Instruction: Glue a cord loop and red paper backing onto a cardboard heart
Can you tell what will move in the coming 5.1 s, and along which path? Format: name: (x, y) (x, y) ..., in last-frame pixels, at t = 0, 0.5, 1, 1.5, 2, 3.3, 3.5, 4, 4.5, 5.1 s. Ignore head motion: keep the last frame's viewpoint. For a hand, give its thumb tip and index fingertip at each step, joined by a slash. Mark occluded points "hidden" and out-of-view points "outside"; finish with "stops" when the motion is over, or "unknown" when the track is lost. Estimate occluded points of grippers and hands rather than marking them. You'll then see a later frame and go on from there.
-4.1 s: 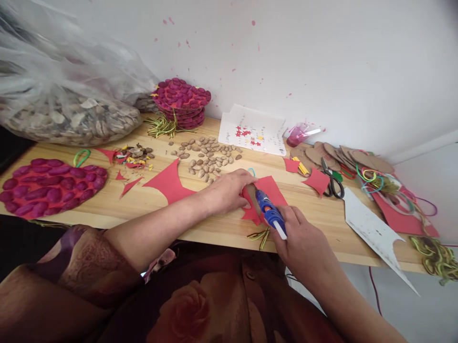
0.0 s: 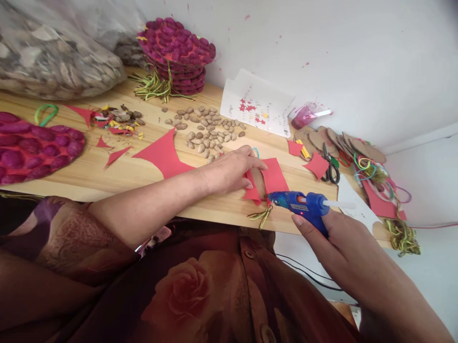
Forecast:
blue hot glue gun: (302, 204) (303, 204) (302, 202) (301, 203) (299, 202) (330, 200) (329, 195) (325, 185) (320, 171) (308, 169)
left hand: (248, 185)/(265, 170) (247, 184)/(265, 174) (248, 184)/(264, 174) (247, 184)/(264, 174) (248, 184)/(264, 175) (272, 204)/(260, 199) (269, 205)/(257, 198) (254, 194)/(251, 197) (250, 195)/(249, 195) (251, 197)/(250, 196)
right hand: (296, 218)/(322, 241) (297, 219)/(321, 241) (296, 215)/(322, 239) (296, 216)/(316, 238) (291, 214)/(309, 233) (320, 208)/(314, 228) (320, 205)/(306, 219) (321, 192)/(305, 194) (318, 181)/(301, 189) (309, 177)/(296, 186)

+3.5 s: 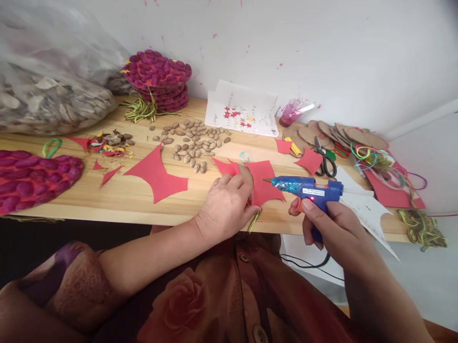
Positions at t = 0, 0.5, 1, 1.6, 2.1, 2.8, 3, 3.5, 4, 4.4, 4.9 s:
blue hot glue gun: (312, 191) (308, 181) (300, 168) (289, 167) (272, 169) (262, 170) (261, 170) (264, 165) (263, 163) (264, 160) (265, 159)
cardboard heart with red paper, cord loop and tassel: (252, 183) (251, 183) (251, 185) (250, 186) (252, 193) (253, 194) (253, 193) (254, 193) (253, 193) (252, 191) (251, 189)
left hand: (258, 206)/(246, 200) (239, 197)/(238, 200) (237, 199)/(236, 198) (237, 200)/(236, 199) (233, 203)/(241, 200) (234, 201)/(239, 198) (235, 200)/(236, 199) (230, 204)/(243, 196) (229, 204)/(241, 196) (229, 201)/(238, 198) (230, 201)/(234, 199)
right hand: (302, 202)/(295, 217) (304, 188)/(290, 192) (297, 177)/(285, 187) (290, 174)/(280, 185) (272, 177)/(276, 190) (260, 182)/(280, 186) (261, 182)/(279, 183) (264, 174)/(287, 174) (263, 177)/(287, 169) (264, 174)/(291, 162) (258, 139)/(286, 155)

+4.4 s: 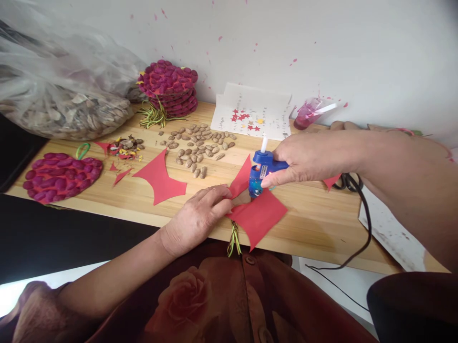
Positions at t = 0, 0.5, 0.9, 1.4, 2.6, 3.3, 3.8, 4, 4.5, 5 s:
blue hot glue gun: (261, 171) (263, 169) (264, 169) (274, 159) (274, 202) (272, 201) (274, 203) (274, 203) (278, 204) (300, 210)
cardboard heart with red paper, cord loop and tassel: (250, 201) (249, 199) (249, 200) (250, 197) (245, 194) (245, 192) (248, 193) (249, 192) (250, 199) (255, 204)
left hand: (224, 210)/(234, 207) (225, 210)/(230, 208) (224, 209)/(230, 208) (227, 210)/(229, 210) (228, 203)/(224, 196) (228, 202)/(228, 201) (228, 200)/(230, 201) (230, 200)/(231, 202) (233, 200)/(238, 201) (236, 211)/(242, 208)
right hand: (259, 186)/(293, 174) (256, 147)/(288, 165) (266, 183)/(296, 174) (272, 176)/(303, 172) (266, 211)/(280, 232) (264, 211)/(278, 230) (267, 212)/(284, 233) (266, 212)/(278, 230) (270, 212)/(285, 230) (293, 215)/(287, 229)

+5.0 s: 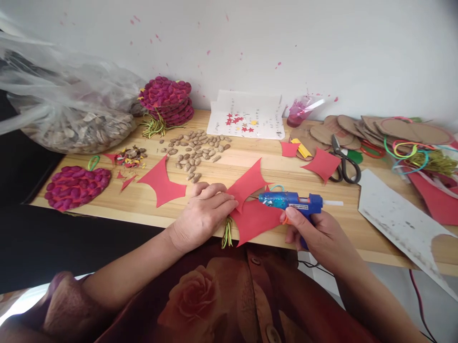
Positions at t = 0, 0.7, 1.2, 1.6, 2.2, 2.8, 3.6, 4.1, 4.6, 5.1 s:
blue hot glue gun: (295, 203) (293, 183) (290, 179) (310, 193) (300, 214) (300, 223) (273, 215) (280, 220) (279, 222) (302, 211)
left hand: (232, 208)/(238, 205) (225, 220)/(240, 211) (224, 219)/(240, 211) (221, 220)/(240, 215) (225, 213)/(235, 205) (236, 211)/(239, 212) (229, 204)/(236, 205) (229, 213)/(240, 208) (222, 219)/(242, 209) (216, 223)/(239, 211)
right hand: (287, 208)/(284, 223) (297, 183)/(276, 187) (288, 179)/(273, 182) (306, 195)/(288, 200) (295, 219)/(285, 235) (292, 233)/(288, 247) (266, 225)/(289, 245) (273, 228)/(295, 249) (273, 232)/(292, 253) (299, 214)/(287, 233)

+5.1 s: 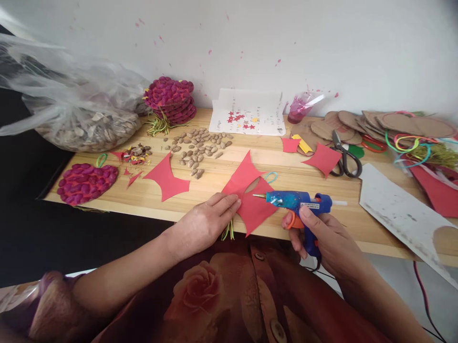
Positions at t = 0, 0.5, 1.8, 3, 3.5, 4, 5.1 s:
blue hot glue gun: (302, 203) (304, 200) (281, 196) (288, 194) (292, 194) (288, 194) (294, 192)
left hand: (219, 216)/(241, 205) (219, 217)/(244, 208) (229, 209)/(239, 206) (230, 192)/(249, 183) (236, 189)/(256, 182) (238, 188)/(257, 180) (242, 185)/(261, 180)
right hand: (300, 205)/(288, 225) (300, 204)/(288, 225) (275, 204)/(287, 225) (280, 200)/(280, 212) (284, 200)/(285, 212) (280, 200)/(280, 208) (287, 197)/(289, 207)

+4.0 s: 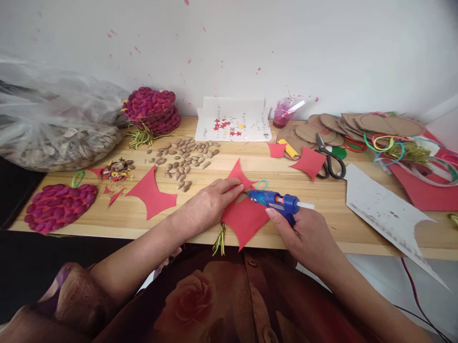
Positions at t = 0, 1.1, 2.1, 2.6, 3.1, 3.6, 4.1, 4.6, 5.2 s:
blue hot glue gun: (277, 202) (283, 199) (304, 200) (292, 205) (289, 204) (292, 203) (287, 202) (276, 205) (274, 204)
left hand: (228, 198)/(247, 189) (231, 195)/(250, 188) (232, 198)/(247, 178) (227, 205)/(246, 187) (228, 213)/(246, 191) (225, 228)/(242, 215) (223, 230)/(244, 216) (226, 237)/(246, 224) (226, 237)/(246, 224)
right hand: (270, 210)/(271, 216) (276, 206)/(280, 214) (302, 203)/(290, 219) (287, 211)/(285, 231) (281, 212)/(284, 232) (284, 209)/(282, 224) (280, 211)/(284, 229) (270, 214)/(270, 225) (268, 211)/(276, 229)

